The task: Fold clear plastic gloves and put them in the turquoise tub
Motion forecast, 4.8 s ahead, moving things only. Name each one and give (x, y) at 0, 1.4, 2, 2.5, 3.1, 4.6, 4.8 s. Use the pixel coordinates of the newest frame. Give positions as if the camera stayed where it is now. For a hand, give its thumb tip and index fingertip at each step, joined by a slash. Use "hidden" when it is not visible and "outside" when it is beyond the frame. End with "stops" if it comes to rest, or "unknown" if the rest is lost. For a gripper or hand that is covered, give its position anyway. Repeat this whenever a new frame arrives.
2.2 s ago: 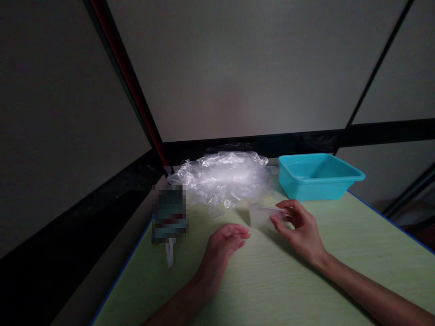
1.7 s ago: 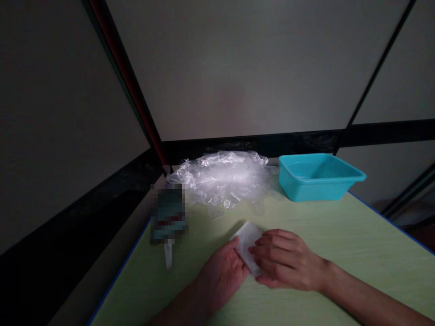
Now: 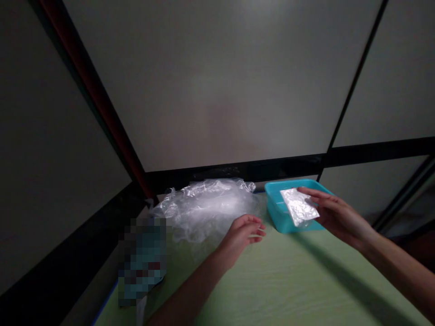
folded clear plastic glove: (299, 206) (318, 208) (309, 243) (301, 230) (299, 234) (300, 238) (301, 233)
turquoise plastic tub: (298, 206) (319, 228) (310, 237) (297, 232) (298, 233) (306, 237) (305, 230)
left hand: (260, 225)/(260, 223) (273, 220)/(270, 227) (269, 232)/(265, 240) (266, 234)/(261, 245) (271, 236)/(267, 246) (273, 236)/(270, 245) (273, 229)/(273, 234)
right hand: (308, 199)/(299, 191) (323, 199)/(309, 192) (302, 231)/(294, 232) (304, 217)/(307, 213) (300, 222)/(299, 218) (302, 218)/(301, 218) (316, 209)/(313, 203)

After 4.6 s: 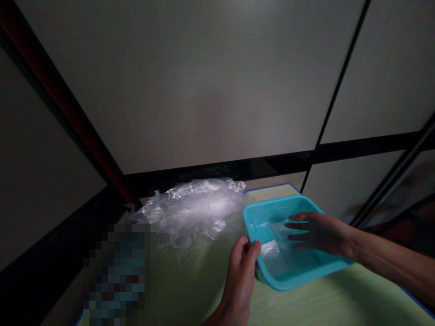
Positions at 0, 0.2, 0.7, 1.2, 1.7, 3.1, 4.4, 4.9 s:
turquoise plastic tub: (294, 242) (293, 234) (288, 210) (289, 207) (290, 204) (279, 228) stops
clear plastic glove: hidden hidden hidden hidden hidden (216, 220) (218, 249) (253, 283)
left hand: (261, 241)/(258, 250) (262, 233)/(261, 238) (272, 212)/(271, 219) unknown
right hand: (291, 218)/(290, 218) (304, 210)/(302, 204) (331, 209)/(331, 208) (326, 217)/(326, 220) (329, 217)/(327, 220) (216, 221)/(216, 213) (217, 226)/(221, 232) (243, 211)/(250, 226)

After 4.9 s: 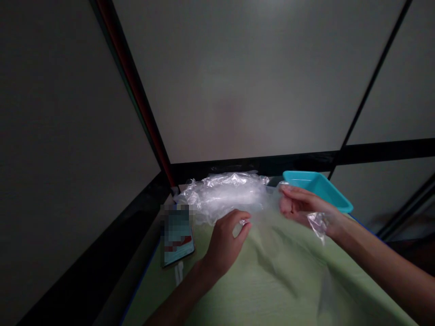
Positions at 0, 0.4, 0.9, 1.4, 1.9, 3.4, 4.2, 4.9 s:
clear plastic glove: (289, 240) (306, 245) (282, 260) (272, 267) (274, 263) (279, 284) (270, 284) (276, 287)
left hand: (247, 223)/(252, 220) (257, 219)/(262, 210) (239, 236)/(244, 238) (242, 232)/(239, 226) (234, 227)/(241, 226) (256, 249)/(263, 247) (227, 267)/(243, 257) (264, 263)/(260, 239)
right hand: (280, 188)/(285, 201) (298, 182)/(300, 187) (271, 258)/(271, 263) (274, 251)/(270, 253) (296, 289)/(274, 260) (273, 290)/(258, 254) (277, 279)/(266, 245) (263, 267)/(256, 241)

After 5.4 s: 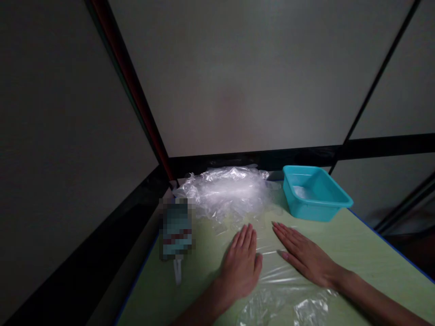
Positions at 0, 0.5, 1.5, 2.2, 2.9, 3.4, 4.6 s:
clear plastic glove: (273, 276) (269, 277) (260, 280) stops
left hand: (262, 255)/(257, 232) (256, 252)/(249, 228) outside/(316, 303) outside outside outside outside/(303, 319)
right hand: (282, 255)/(273, 229) (281, 253)/(274, 228) (275, 253)/(266, 229) (275, 256)/(266, 230) (264, 284)/(254, 251) (290, 252)/(281, 228) (268, 262)/(261, 235)

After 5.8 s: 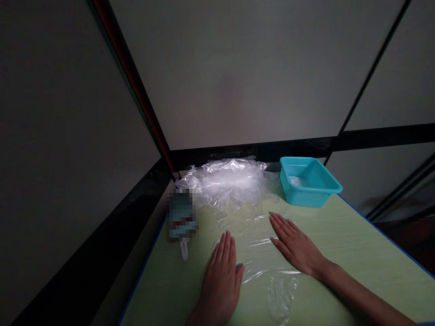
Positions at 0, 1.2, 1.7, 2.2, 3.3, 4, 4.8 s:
left hand: (239, 267)/(236, 241) (234, 277)/(235, 247) (229, 281)/(227, 250) (242, 241)/(240, 217) (240, 237)/(239, 217) unknown

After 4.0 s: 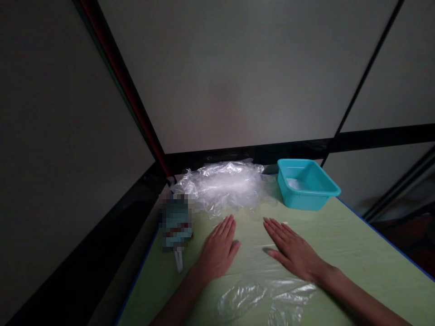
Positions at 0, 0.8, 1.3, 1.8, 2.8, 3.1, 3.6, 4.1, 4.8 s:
right hand: (270, 253)/(264, 225) (286, 240)/(282, 217) (285, 240)/(282, 218) (284, 242)/(281, 219) (307, 274)/(301, 269) (308, 278)/(308, 288) (312, 285)/(316, 294) (307, 276)/(315, 288) (312, 312)/(292, 288)

